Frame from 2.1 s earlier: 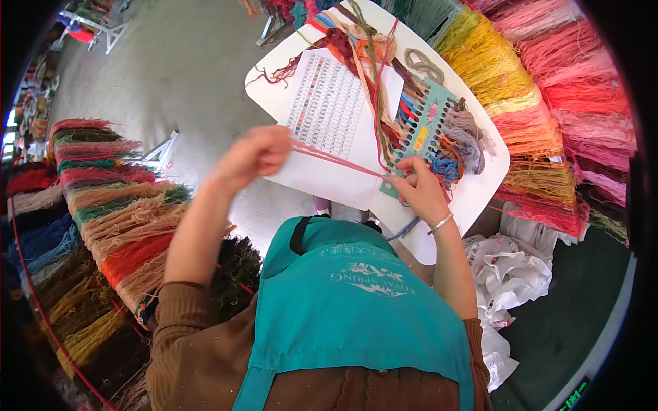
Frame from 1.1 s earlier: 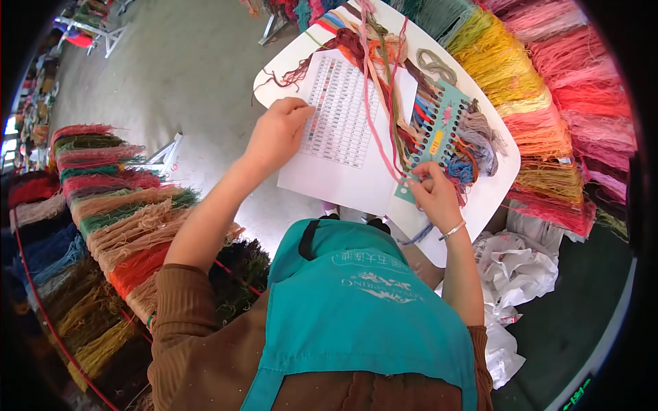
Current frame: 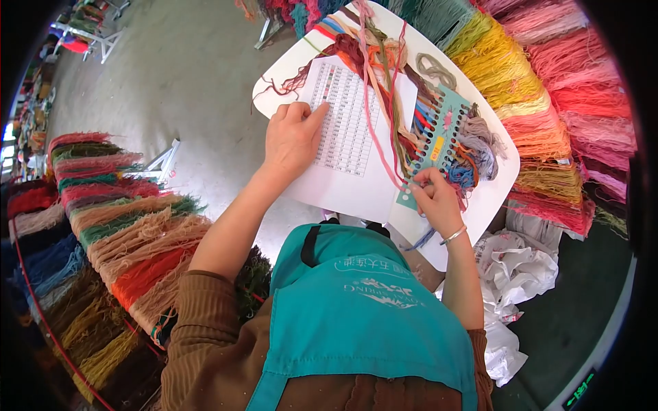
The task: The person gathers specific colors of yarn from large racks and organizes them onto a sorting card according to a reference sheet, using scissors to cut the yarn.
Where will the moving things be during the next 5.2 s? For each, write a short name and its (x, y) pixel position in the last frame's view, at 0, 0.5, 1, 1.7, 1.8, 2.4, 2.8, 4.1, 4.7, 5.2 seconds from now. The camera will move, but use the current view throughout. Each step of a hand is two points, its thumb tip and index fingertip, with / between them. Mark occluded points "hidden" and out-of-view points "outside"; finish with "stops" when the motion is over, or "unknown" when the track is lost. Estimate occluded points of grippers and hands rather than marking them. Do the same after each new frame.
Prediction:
teal yarn sorting card: (437, 148) (439, 146) (448, 143) (447, 142) (448, 142) (450, 140) (447, 155) (447, 155) (447, 155) hidden
printed white reference sheet: (347, 136) (346, 138) (348, 142) (349, 145) (349, 146) (352, 146) (354, 153) (362, 144) hidden hidden
left hand: (316, 125)/(326, 107) (318, 123)/(329, 103) (317, 131)/(327, 111) (322, 138)/(341, 122) (327, 139)/(348, 123) (335, 140)/(360, 126) (360, 135)/(358, 132) (385, 159)/(395, 138) (623, 221)/(629, 220) unknown
right hand: (412, 188)/(418, 184) (406, 174)/(413, 161) (417, 170)/(425, 154) (419, 171)/(424, 154) (415, 171)/(417, 151) (404, 170)/(407, 149) (507, 223)/(507, 216) (540, 217)/(538, 213) (611, 237)/(611, 234) (622, 209)/(622, 211)

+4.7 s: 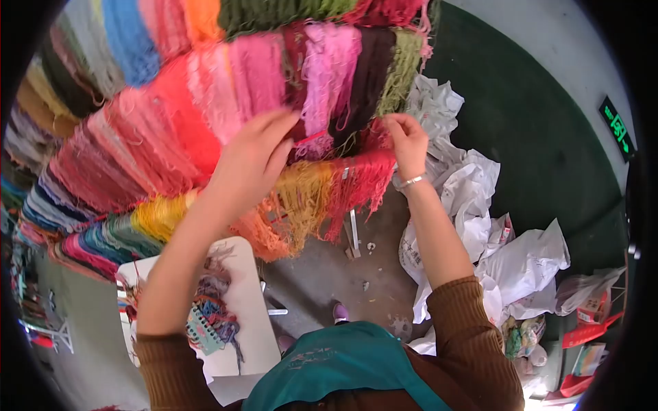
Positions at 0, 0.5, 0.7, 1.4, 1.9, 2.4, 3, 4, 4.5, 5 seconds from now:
dark brown yarn length: hidden hidden hidden (388, 75) (389, 76) (397, 76) (403, 80) (364, 181) (377, 281) (394, 205)
left hand: (283, 144)/(293, 118) (386, 36)/(386, 25) (389, 37)/(387, 25) (390, 37)/(387, 25) (388, 37)/(384, 27) (390, 38)/(384, 28) (394, 37)/(385, 27) (393, 31)/(377, 29) (391, 35)/(371, 33) (392, 34)/(371, 33)
right hand: (387, 120)/(385, 119) (366, 79)/(374, 76) (371, 79)/(373, 79) (394, 86)/(395, 87) (396, 86)/(396, 87) (404, 87)/(404, 85) (410, 90)/(411, 91) (382, 249)/(384, 249) (401, 345)/(400, 345) (402, 218)/(403, 219)

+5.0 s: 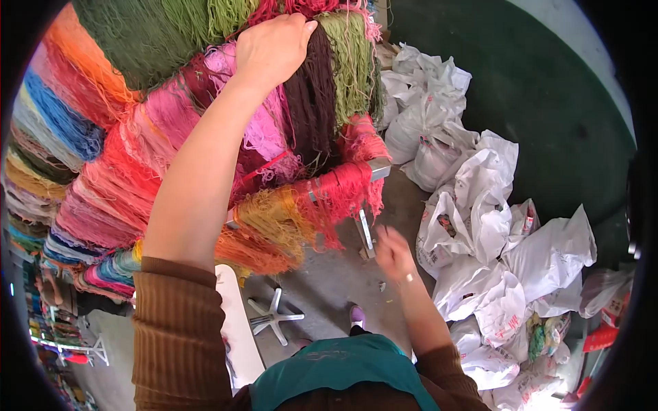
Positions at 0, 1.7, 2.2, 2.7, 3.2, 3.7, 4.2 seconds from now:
dark brown yarn length: (374, 224) (333, 93) (341, 97) (343, 95) (342, 89) (356, 222) (416, 334)
right hand: (385, 239)/(386, 240) (339, 90)/(334, 93) (346, 87)/(340, 89) (345, 87)/(340, 88) (334, 91)/(330, 91) (366, 264)/(367, 263) (413, 336)/(417, 341)

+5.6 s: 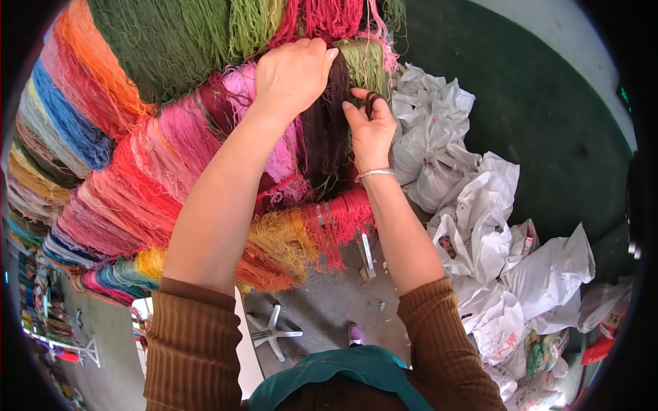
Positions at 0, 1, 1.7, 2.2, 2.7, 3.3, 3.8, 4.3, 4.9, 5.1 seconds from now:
dark brown yarn length: (371, 103) (445, 207) (436, 374) (393, 336) (293, 395) outside (288, 401) (288, 401) (302, 400) (277, 403)
left hand: (334, 51)/(313, 57) (334, 53)/(312, 56) (339, 51)/(317, 57) (373, 337)/(387, 322) (283, 400)/(285, 396) outside (270, 410)/(274, 410) (267, 404)/(272, 405) outside outside
right hand: (346, 104)/(350, 96) (436, 206)/(436, 209) (450, 376)/(450, 379) (403, 343)/(401, 344) (304, 400)/(307, 394) outside (339, 392)/(342, 374) (401, 389)/(387, 372) (301, 408)/(308, 407) (279, 408)/(286, 406)

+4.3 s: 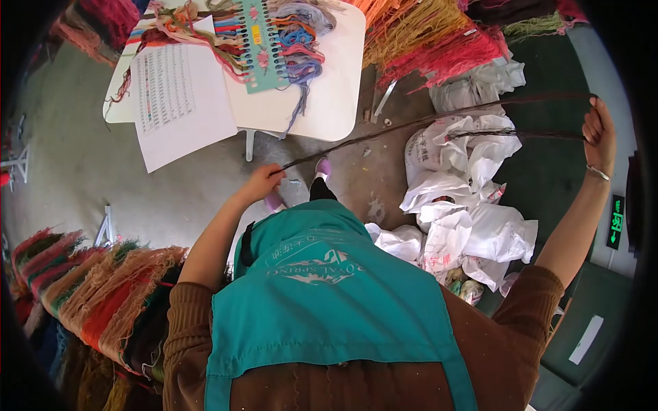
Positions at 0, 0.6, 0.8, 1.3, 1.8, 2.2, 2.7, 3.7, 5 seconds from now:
dark brown yarn length: (504, 103) (522, 104) (489, 101) (412, 106) (349, 81) (278, 93) (270, 84) (276, 83) (234, 95)
left hand: (283, 175)/(286, 180) (316, 144)/(318, 141) (402, 117)/(407, 101) (419, 110)/(411, 115) (338, 67)/(339, 71) (267, 84)/(272, 88) (248, 95)/(249, 93) (256, 84)/(261, 82) (216, 85)/(224, 94)
right hand: (598, 101)/(590, 97) (541, 104)/(537, 108) (497, 105)/(494, 110) (428, 134)/(426, 78) (339, 88)/(331, 54) (279, 86)/(272, 77) (260, 79)/(260, 76) (265, 77)/(264, 72) (254, 83)/(258, 80)

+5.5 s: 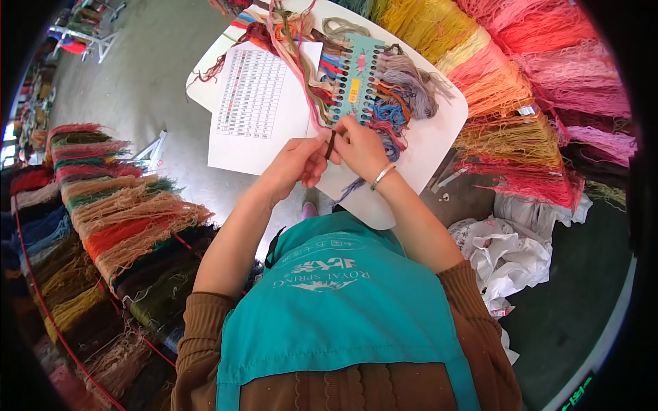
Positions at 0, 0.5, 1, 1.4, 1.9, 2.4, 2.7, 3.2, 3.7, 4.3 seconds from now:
teal yarn sorting card: (355, 92) (353, 93) (353, 93) (352, 92) (353, 93) (354, 93) (354, 93) (353, 98) outside hidden
pink yarn length: (302, 80) (302, 80) (302, 80) (302, 80) (302, 80) (302, 80) (302, 80) (302, 80) (296, 3) hidden
dark brown yarn length: (330, 145) (335, 143) (233, 132) (255, 132) (278, 126) (240, 145) (227, 76) (270, 74) (256, 53) outside
printed white reference sheet: (262, 108) (262, 108) (262, 108) (262, 108) (262, 108) (262, 108) (262, 108) (262, 112) (262, 106) (239, 108)
left hand: (322, 135)/(332, 159) (331, 146)/(334, 145) (147, 117)/(145, 119) (277, 150)/(276, 134) (289, 143)/(285, 138) (227, 152)/(224, 147) (184, 59)/(185, 30) (292, 140)/(285, 111) (294, 140)/(288, 105) (208, 165)/(214, 141)
right hand: (328, 138)/(339, 132) (329, 133)/(337, 133) (337, 139)/(338, 133) (334, 149)/(331, 138) (344, 139)/(344, 137) (331, 154)/(335, 142) (329, 156)/(335, 143) (372, 108)/(379, 97) outside unknown

